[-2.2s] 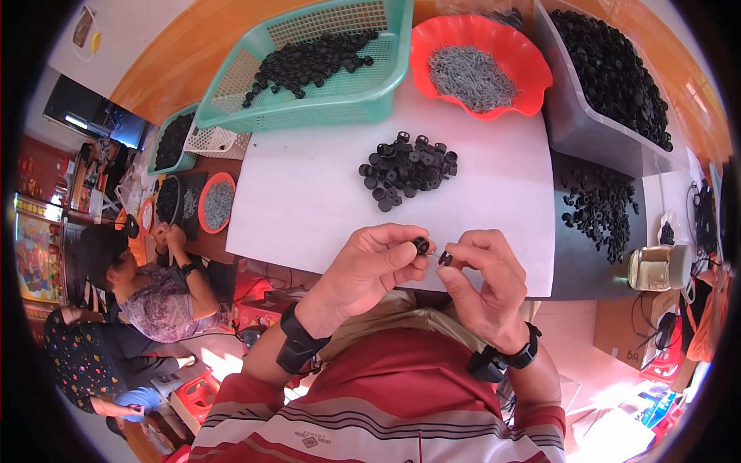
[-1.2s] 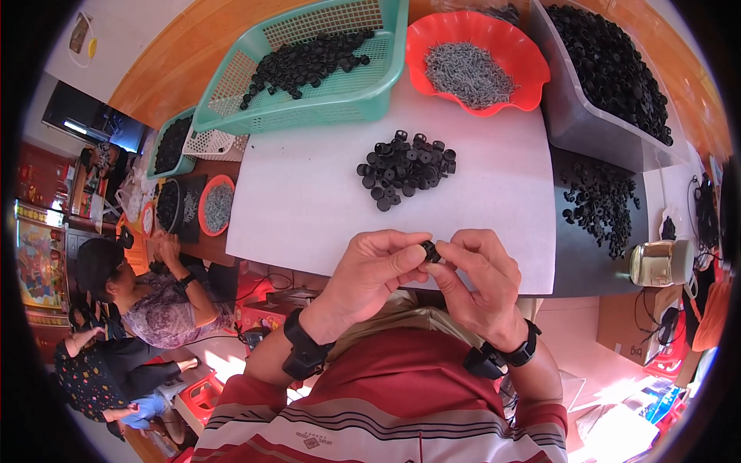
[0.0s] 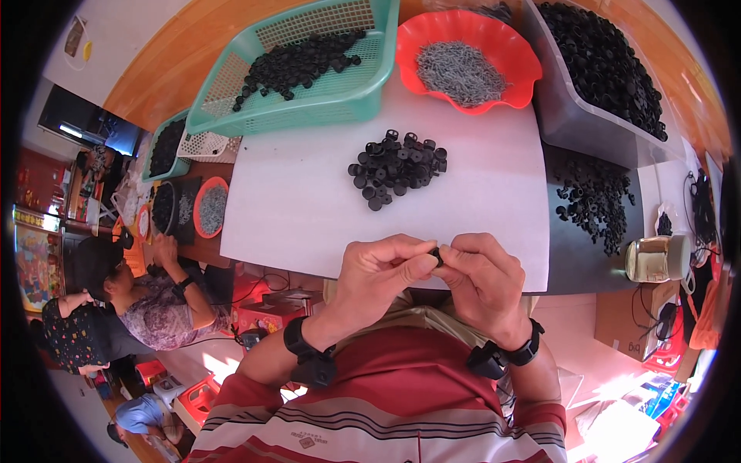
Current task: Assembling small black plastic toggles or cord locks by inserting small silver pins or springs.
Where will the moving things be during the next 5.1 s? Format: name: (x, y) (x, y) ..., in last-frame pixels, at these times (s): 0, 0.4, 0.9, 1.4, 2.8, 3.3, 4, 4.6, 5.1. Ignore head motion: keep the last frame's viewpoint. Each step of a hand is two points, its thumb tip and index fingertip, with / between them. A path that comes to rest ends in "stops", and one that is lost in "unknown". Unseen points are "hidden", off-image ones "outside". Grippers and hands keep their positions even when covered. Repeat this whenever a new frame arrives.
black plastic cord lock housing: (434, 255) (439, 256) (439, 257) (437, 258) (431, 272) (430, 262) (432, 251) (433, 254) (437, 258)
left hand: (427, 261)/(438, 244) (432, 266)/(441, 246) (427, 269)/(437, 246) (426, 271)/(438, 250) (416, 273)/(417, 249) (419, 268)/(431, 247) (431, 259)/(437, 240) (432, 264)/(440, 249) (436, 267)/(443, 255)
right hand: (437, 266)/(443, 251) (445, 269)/(449, 253) (441, 270)/(449, 253) (444, 272)/(448, 258) (426, 285)/(420, 254) (439, 273)/(434, 251) (446, 259)/(440, 244) (446, 262)/(444, 254) (455, 265)/(457, 264)

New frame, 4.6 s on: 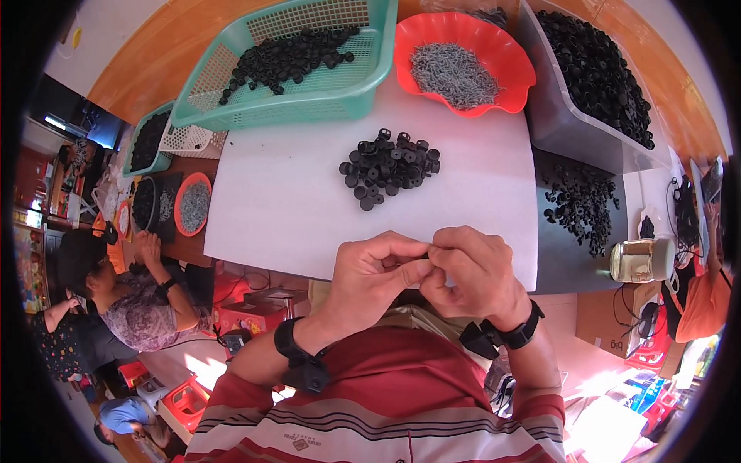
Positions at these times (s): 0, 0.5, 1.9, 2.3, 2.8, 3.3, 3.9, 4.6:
black plastic cord lock housing: (426, 255) (430, 259) (448, 244) (446, 240) (445, 244) (447, 248) (440, 243) (435, 248)
left hand: (426, 264)/(433, 250) (429, 268)/(435, 256) (436, 249)/(442, 236) (432, 246)/(439, 234) (431, 248)/(437, 236) (434, 253)/(438, 242) (431, 252)/(445, 229) (418, 253)/(435, 232)
right hand: (439, 263)/(438, 255) (448, 266)/(451, 265) (456, 254)/(453, 235) (451, 249)/(451, 229) (448, 254)/(449, 233) (446, 263)/(449, 236) (455, 259)/(465, 240) (452, 264)/(460, 245)

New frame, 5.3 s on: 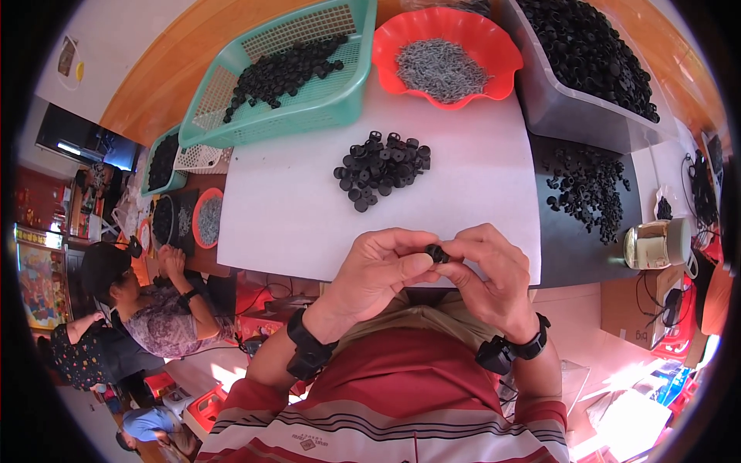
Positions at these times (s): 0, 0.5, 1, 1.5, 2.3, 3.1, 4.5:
black plastic cord lock housing: (433, 251) (438, 256) (441, 259) (443, 257) (449, 257) (447, 252) (449, 263)
small black cord lock plunger: (442, 257) (445, 261) (447, 264) (449, 262) (453, 263) (452, 258) (455, 267)
left hand: (418, 260)/(433, 238) (425, 264)/(438, 242) (428, 265)/(441, 245) (429, 263)/(444, 244) (435, 265)/(449, 243) (432, 257)/(448, 240) (438, 269)/(452, 248)
right hand: (440, 265)/(443, 246) (443, 269)/(446, 248) (443, 273)/(450, 252) (445, 274)/(453, 253) (448, 274)/(457, 254) (448, 266)/(455, 248) (448, 275)/(454, 257)

